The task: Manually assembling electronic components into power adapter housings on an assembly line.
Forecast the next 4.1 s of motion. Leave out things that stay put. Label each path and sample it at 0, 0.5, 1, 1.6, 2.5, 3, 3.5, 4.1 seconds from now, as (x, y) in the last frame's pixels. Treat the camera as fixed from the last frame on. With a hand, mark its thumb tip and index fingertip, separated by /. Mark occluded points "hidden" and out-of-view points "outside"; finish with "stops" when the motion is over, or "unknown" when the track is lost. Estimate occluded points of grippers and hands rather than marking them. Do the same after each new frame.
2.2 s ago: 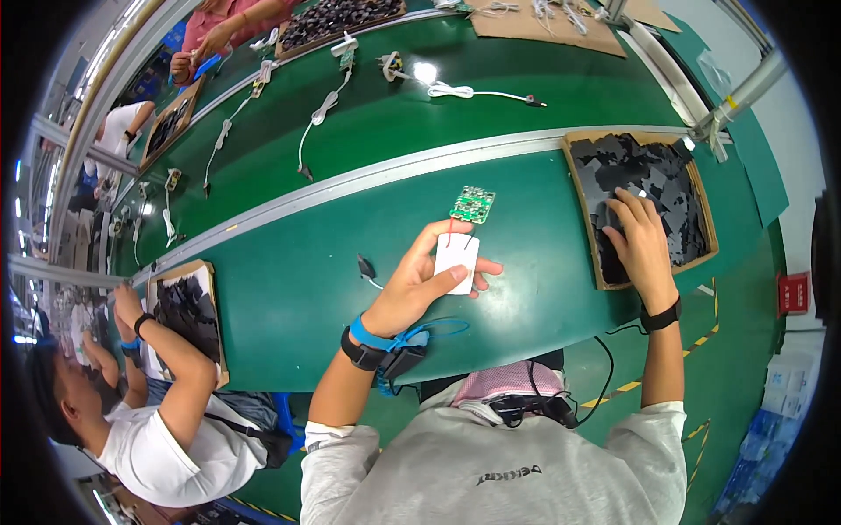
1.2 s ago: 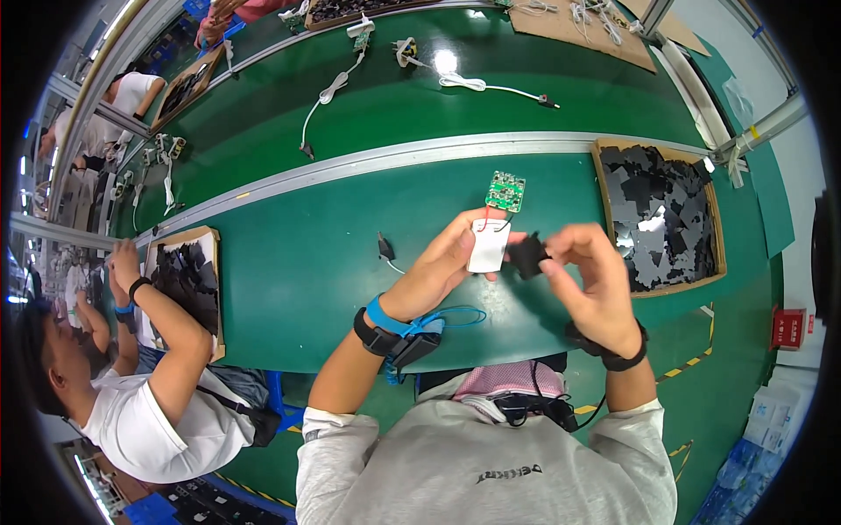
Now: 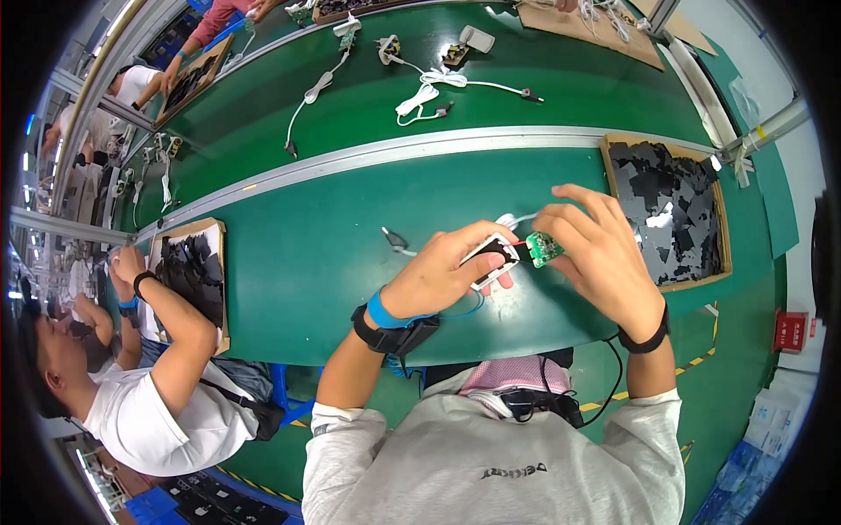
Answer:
white power adapter with circuit board and cable: (510, 256) (481, 240) (482, 237) (496, 231) (497, 226) (513, 217) (534, 217) (532, 220)
small black insulating sheet: (491, 255) (475, 225) (479, 218) hidden hidden hidden hidden hidden
left hand: (504, 261)/(517, 247) (484, 227)/(490, 214) (479, 219)/(489, 200) (472, 212)/(502, 198) (493, 238)/(507, 210) (504, 224)/(523, 206) (535, 258)/(548, 222) (541, 261)/(544, 226)
right hand: (562, 258)/(537, 221) (507, 303)/(497, 276) (511, 262)/(497, 243) (517, 254)/(494, 230) (523, 230)/(528, 207) (545, 240)/(538, 238) (548, 240)/(561, 215) (533, 240)/(540, 196)

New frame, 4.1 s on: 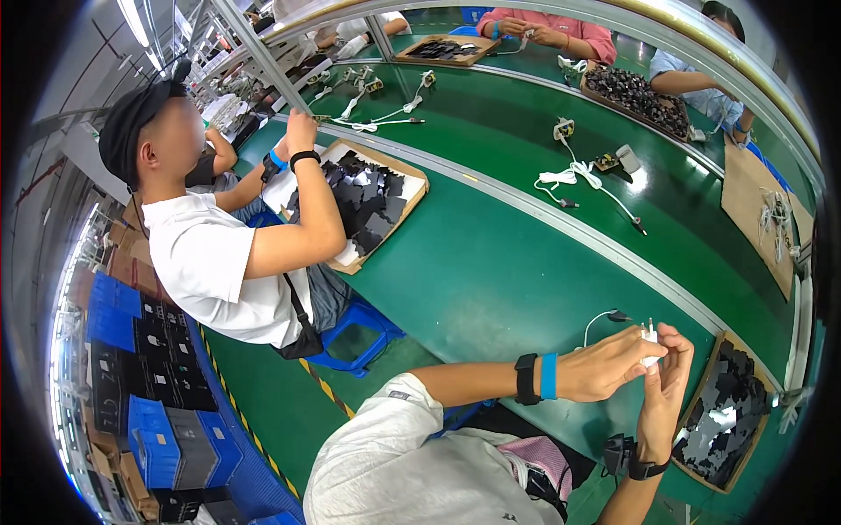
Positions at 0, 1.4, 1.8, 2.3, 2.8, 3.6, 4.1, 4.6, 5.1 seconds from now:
white power adapter with circuit board and cable: (649, 349) (648, 351) (642, 357) (661, 452) (715, 232) stops
white power adapter with circuit board and cable: (618, 160) (618, 160) (618, 160) (618, 160) (618, 160) (576, 149) (707, 330) (700, 353) (673, 349)
left hand: (641, 378)/(661, 354) (650, 337)/(659, 332) (649, 340)/(656, 336) (640, 462)/(674, 440) (695, 252)/(696, 215) (561, 167)/(552, 167) (686, 358)/(700, 339) (654, 379)/(675, 357) (669, 361)/(682, 309)
right hand: (649, 360)/(668, 335) (654, 362)/(664, 346) (654, 366)/(657, 345) (605, 410)/(610, 378) (710, 380)/(719, 359) (663, 433)/(675, 411) (688, 392)/(684, 364) (698, 396)/(705, 386) (687, 404)/(702, 369)

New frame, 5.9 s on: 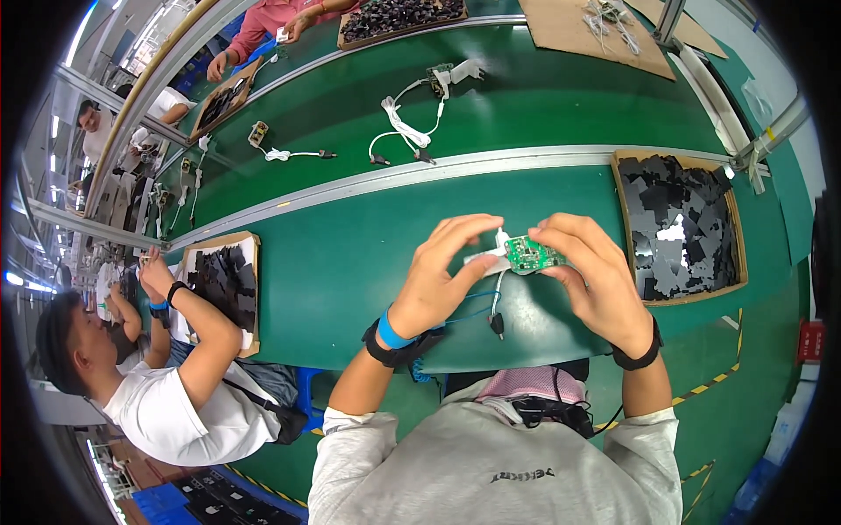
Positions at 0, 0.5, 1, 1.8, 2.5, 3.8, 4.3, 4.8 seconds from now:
white power adapter with circuit board and cable: (513, 255) (524, 270) (480, 215) (541, 231) (537, 212) (574, 227) (575, 227) (561, 223)
small black insulating sheet: hidden hidden hidden (674, 243) (546, 227) (559, 242) (553, 237) (545, 215)
left hand: (494, 264)/(494, 219) (506, 280)/(516, 263) (481, 229)/(476, 198) (536, 247)/(536, 215) (541, 235)/(533, 202) (562, 238)/(567, 222) (563, 239)/(567, 227) (543, 220)/(547, 202)
right hand: (553, 268)/(537, 230) (578, 260)/(557, 227) (665, 257)/(665, 232) (683, 247)/(687, 237) (561, 251)/(554, 218) (589, 242)/(577, 203) (603, 245)/(589, 220) (577, 265)/(572, 240)

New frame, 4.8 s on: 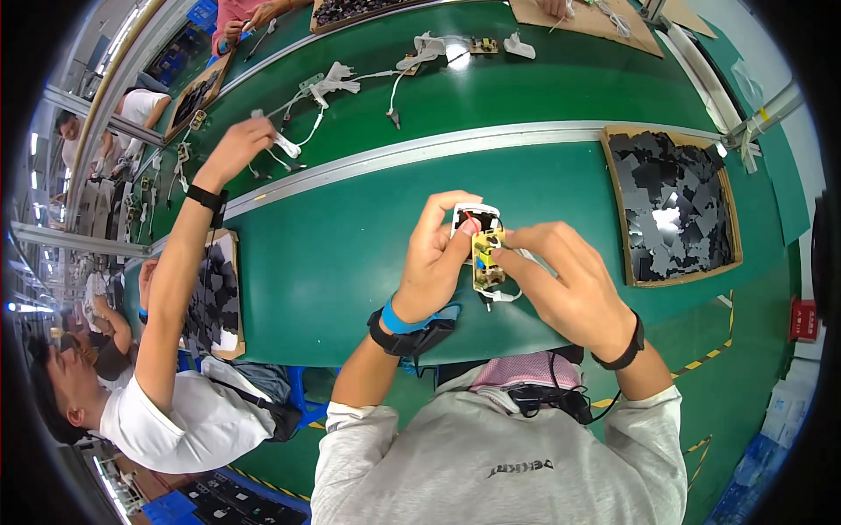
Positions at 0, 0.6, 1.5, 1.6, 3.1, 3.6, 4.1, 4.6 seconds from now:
white power adapter with circuit board and cable: (481, 239) (485, 233) (482, 240) (482, 240) (483, 232) (481, 233) (485, 221) (495, 234)
left hand: (473, 226)/(479, 202) (465, 218)/(495, 191) (469, 240)/(492, 212) (471, 243)/(494, 214) (499, 255)/(496, 228) (500, 262)/(496, 225) (489, 235)/(488, 208) (494, 237)/(497, 203)
right hand: (517, 284)/(502, 258) (511, 262)/(498, 225) (518, 237)/(514, 210) (519, 235)/(517, 206) (511, 244)/(524, 205) (504, 242)/(502, 192) (513, 239)/(496, 212) (521, 239)/(516, 217)

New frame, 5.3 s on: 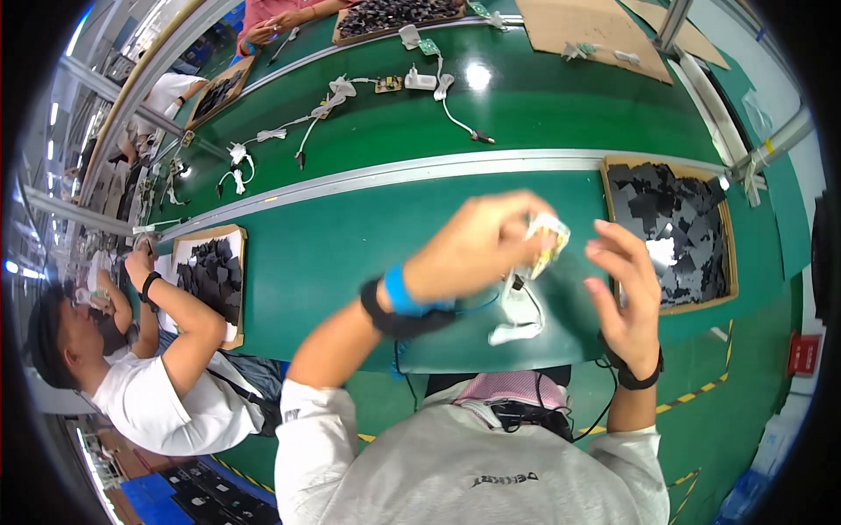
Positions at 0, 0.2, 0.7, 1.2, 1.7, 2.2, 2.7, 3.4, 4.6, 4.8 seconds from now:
white power adapter with circuit board and cable: (545, 240) (524, 59) (504, 50) stops
white power adapter with circuit board and cable: (418, 41) (418, 41) (427, 43) (658, 279) (579, 306) (548, 284) (526, 251) (512, 246) (578, 249) (576, 251)
left hand: (544, 247)/(547, 226) (488, 76)/(473, 49) (480, 140)/(474, 132) (539, 224)/(579, 146) (558, 336)/(567, 285) (526, 291)/(533, 257) (480, 263)/(477, 240) (485, 257)/(495, 233) (559, 273)/(554, 238) (553, 260)/(550, 233)
right hand: (585, 284)/(585, 261) (621, 282)/(620, 263) (613, 292)/(610, 276) (571, 269)/(583, 223) (622, 239)/(587, 222) (583, 291)/(589, 250) (602, 257)/(590, 252) (653, 269)/(663, 254) (588, 272)/(587, 254) (584, 263)/(579, 247)

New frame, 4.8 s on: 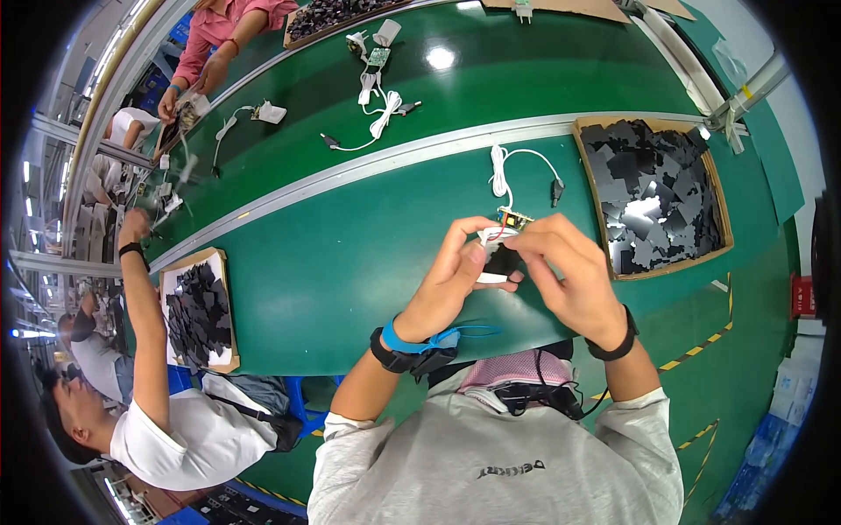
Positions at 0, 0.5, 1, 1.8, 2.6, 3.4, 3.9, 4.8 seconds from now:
white power adapter with circuit board and cable: (499, 249) (499, 266) (470, 238) (472, 234) (461, 234) (471, 240) (473, 245) (457, 241)
small black insulating sheet: (501, 260) (491, 272) (465, 229) hidden hidden hidden hidden hidden
left hand: (492, 252)/(489, 220) (494, 270)/(499, 241) (467, 232)/(471, 209) (446, 225)/(471, 194) (434, 225)/(459, 205) (463, 254)/(476, 222) (465, 249)/(477, 223) (473, 263)/(466, 233)
right hand: (530, 252)/(516, 236) (545, 251)/(515, 221) (518, 287)/(500, 259) (500, 254)/(476, 232) (491, 260)/(470, 241) (495, 240)/(497, 213) (500, 246)/(502, 230) (487, 258)/(484, 219)

